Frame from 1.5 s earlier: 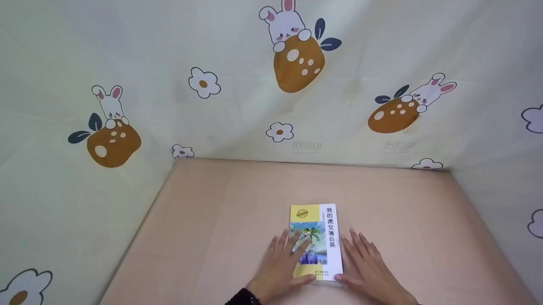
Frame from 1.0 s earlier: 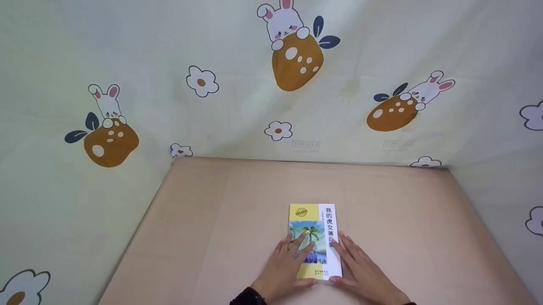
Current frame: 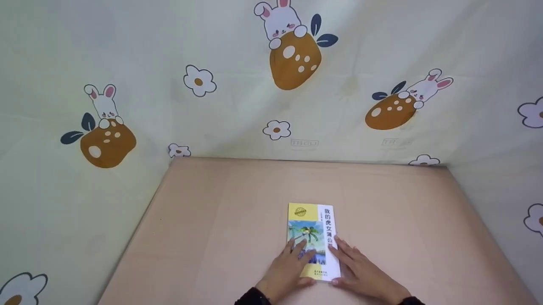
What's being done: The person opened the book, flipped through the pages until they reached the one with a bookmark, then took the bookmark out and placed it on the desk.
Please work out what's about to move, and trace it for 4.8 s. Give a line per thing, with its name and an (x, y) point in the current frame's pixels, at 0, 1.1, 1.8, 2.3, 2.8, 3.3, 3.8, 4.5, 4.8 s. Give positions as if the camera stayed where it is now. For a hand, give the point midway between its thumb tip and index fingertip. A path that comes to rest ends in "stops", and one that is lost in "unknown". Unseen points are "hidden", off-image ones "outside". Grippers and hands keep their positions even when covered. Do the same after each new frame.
paperback book with yellow and white cover: (312, 241) (313, 240) (311, 241) (306, 240) (299, 240) stops
left hand: (311, 269) (309, 266) (295, 251) (280, 243) (280, 244) (293, 250) (305, 260) (306, 267) (306, 266)

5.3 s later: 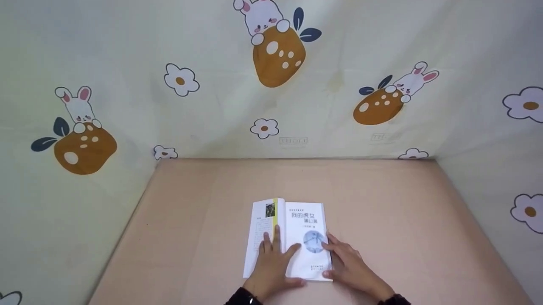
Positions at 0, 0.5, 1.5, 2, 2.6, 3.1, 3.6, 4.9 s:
left hand: (300, 267) (299, 265) (273, 238) (256, 248) (251, 259) (252, 245) (278, 255) (298, 269)

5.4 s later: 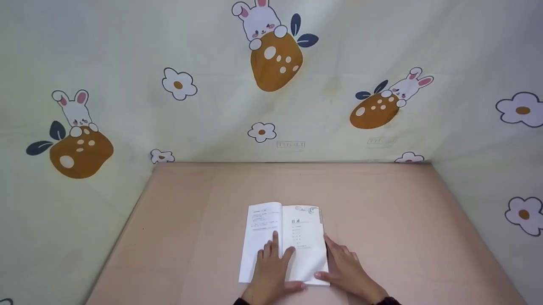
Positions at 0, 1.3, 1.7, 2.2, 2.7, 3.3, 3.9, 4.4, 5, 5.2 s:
left hand: (297, 270) (290, 262) (282, 258) (265, 254) (249, 258) (258, 246) (276, 259) (281, 259) (282, 260) (285, 261)

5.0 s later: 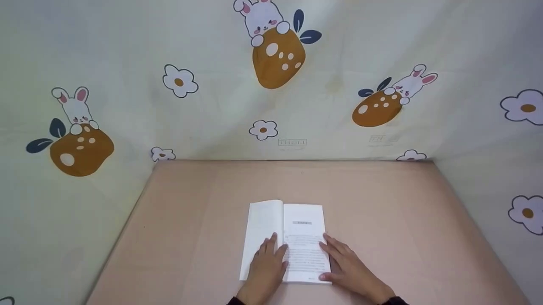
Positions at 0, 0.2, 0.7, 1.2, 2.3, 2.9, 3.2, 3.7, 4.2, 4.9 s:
left hand: (283, 258) (287, 259) (295, 270) (295, 270) (283, 252) (264, 248) (256, 254) (251, 251) (273, 257) (277, 255)
right hand: (317, 263) (316, 262) (316, 261) (319, 252) (315, 258) stops

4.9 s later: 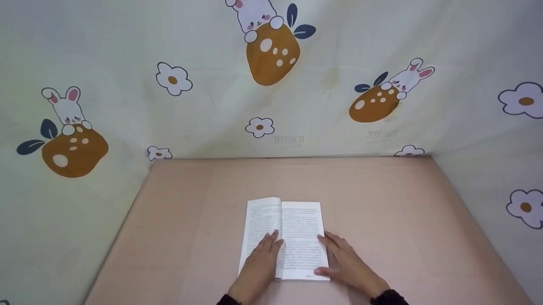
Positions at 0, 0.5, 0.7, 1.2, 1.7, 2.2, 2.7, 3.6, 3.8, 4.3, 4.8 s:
left hand: (275, 253) (291, 264) (292, 266) (294, 269) (295, 269) (296, 270) (297, 268) (294, 264) (293, 262) (286, 253) (270, 255)

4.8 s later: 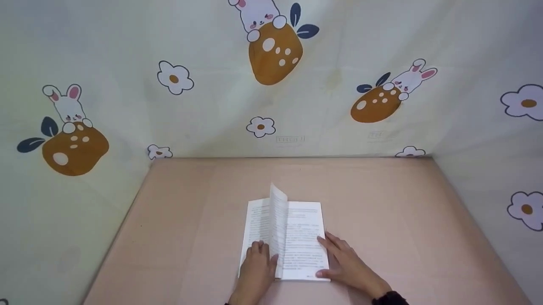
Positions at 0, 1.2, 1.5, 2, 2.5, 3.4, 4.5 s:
left hand: (268, 253) (255, 257) (258, 251) (273, 260) (288, 261) (296, 268) (296, 268)

